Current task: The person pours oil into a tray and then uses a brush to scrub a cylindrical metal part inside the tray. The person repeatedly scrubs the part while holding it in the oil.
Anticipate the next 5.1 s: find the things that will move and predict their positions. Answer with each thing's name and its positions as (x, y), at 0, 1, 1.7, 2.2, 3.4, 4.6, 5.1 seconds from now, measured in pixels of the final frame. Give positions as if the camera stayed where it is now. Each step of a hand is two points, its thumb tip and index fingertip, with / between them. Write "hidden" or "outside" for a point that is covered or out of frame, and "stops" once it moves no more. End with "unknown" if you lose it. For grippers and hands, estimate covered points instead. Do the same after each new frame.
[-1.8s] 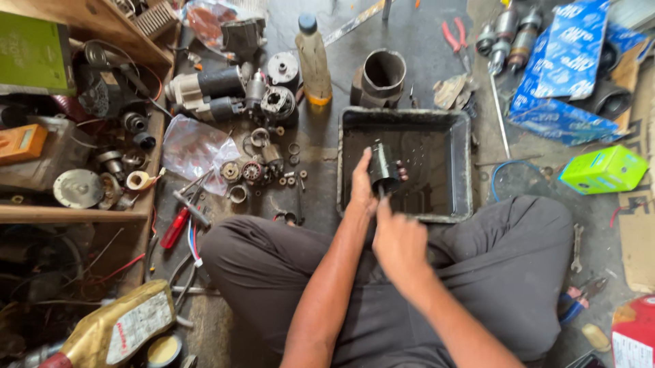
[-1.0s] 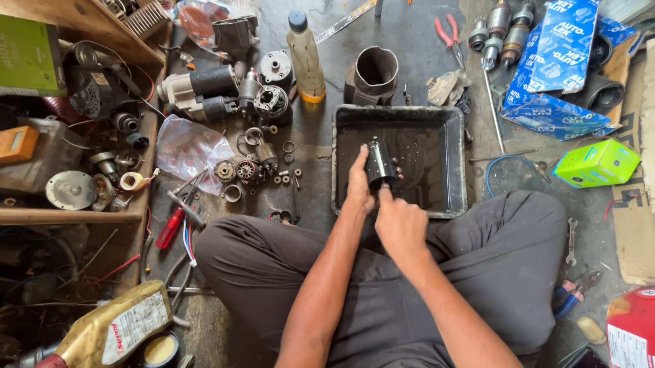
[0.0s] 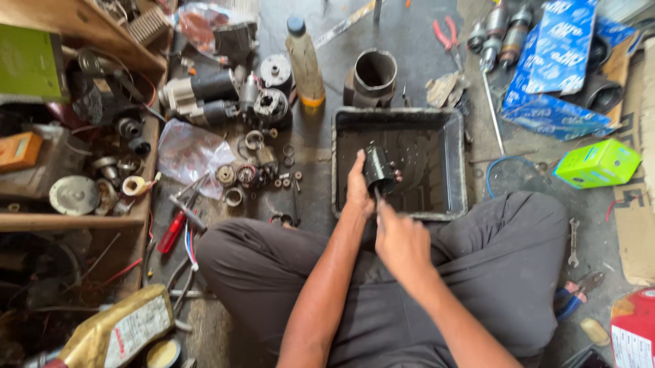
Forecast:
dark cylindrical metal housing: (379, 170) (366, 163) (375, 163) (371, 165) (379, 167) stops
thin cleaning brush: (378, 201) (408, 171) (384, 194) (378, 190) (386, 194) (378, 200) (376, 202)
left hand: (359, 147)/(384, 153) (352, 146)/(371, 146) (359, 146)/(379, 148) stops
right hand: (381, 216)/(380, 201) (416, 183)/(414, 169) (382, 203)/(382, 192) (381, 206)/(382, 196) (384, 213)/(386, 197) (379, 222)/(382, 200) (381, 220)/(382, 203)

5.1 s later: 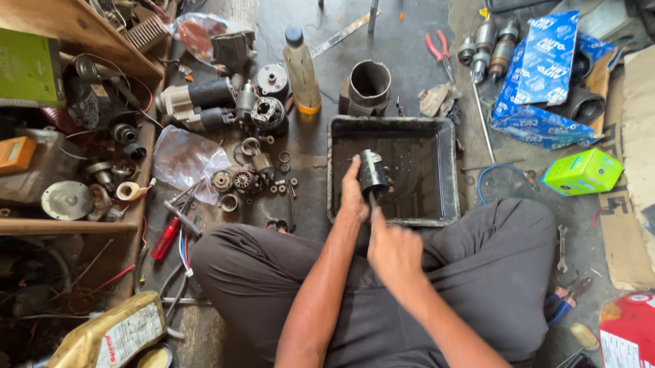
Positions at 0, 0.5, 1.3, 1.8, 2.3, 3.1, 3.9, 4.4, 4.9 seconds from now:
thin cleaning brush: (372, 206) (382, 205) (395, 189) (389, 207) (376, 211) (377, 207) (379, 201) stops
left hand: (355, 154)/(377, 158) (357, 157)/(380, 162) (352, 149)/(365, 151) (355, 148)/(367, 152) (360, 152)/(375, 158) (347, 151)/(364, 158) (361, 158)/(378, 168) (368, 156)/(380, 164) (368, 154)/(379, 163)
right hand: (378, 225)/(378, 207) (381, 218)/(381, 207) (399, 197)/(400, 187) (397, 219)/(396, 206) (382, 221)/(380, 203) (380, 220)/(381, 211) (377, 212)/(378, 204) (387, 216)/(385, 196) (386, 219)/(385, 200)

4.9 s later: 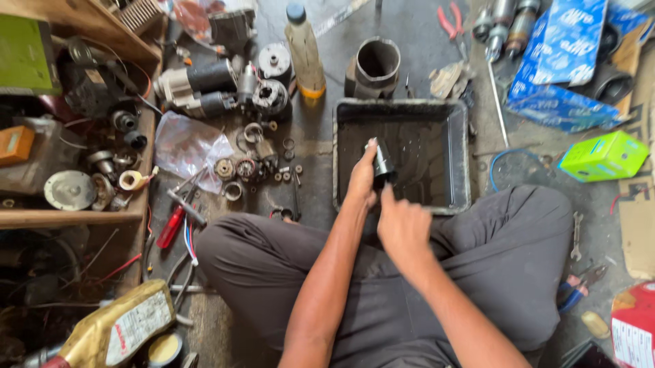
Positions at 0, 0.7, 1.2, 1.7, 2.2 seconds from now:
dark cylindrical metal housing: (382, 164) (362, 157) (367, 156) (376, 162) (376, 165)
thin cleaning brush: (387, 188) (384, 201) (404, 177) (388, 197) (379, 195)
left hand: (372, 142)/(383, 151) (353, 136)/(366, 139) (348, 140)/(372, 143) (364, 136)/(378, 147) (368, 140)/(379, 150)
right hand: (390, 210)/(389, 190) (390, 210)/(391, 198) (412, 190)/(409, 177) (392, 208)/(392, 195) (388, 207)/(385, 187)

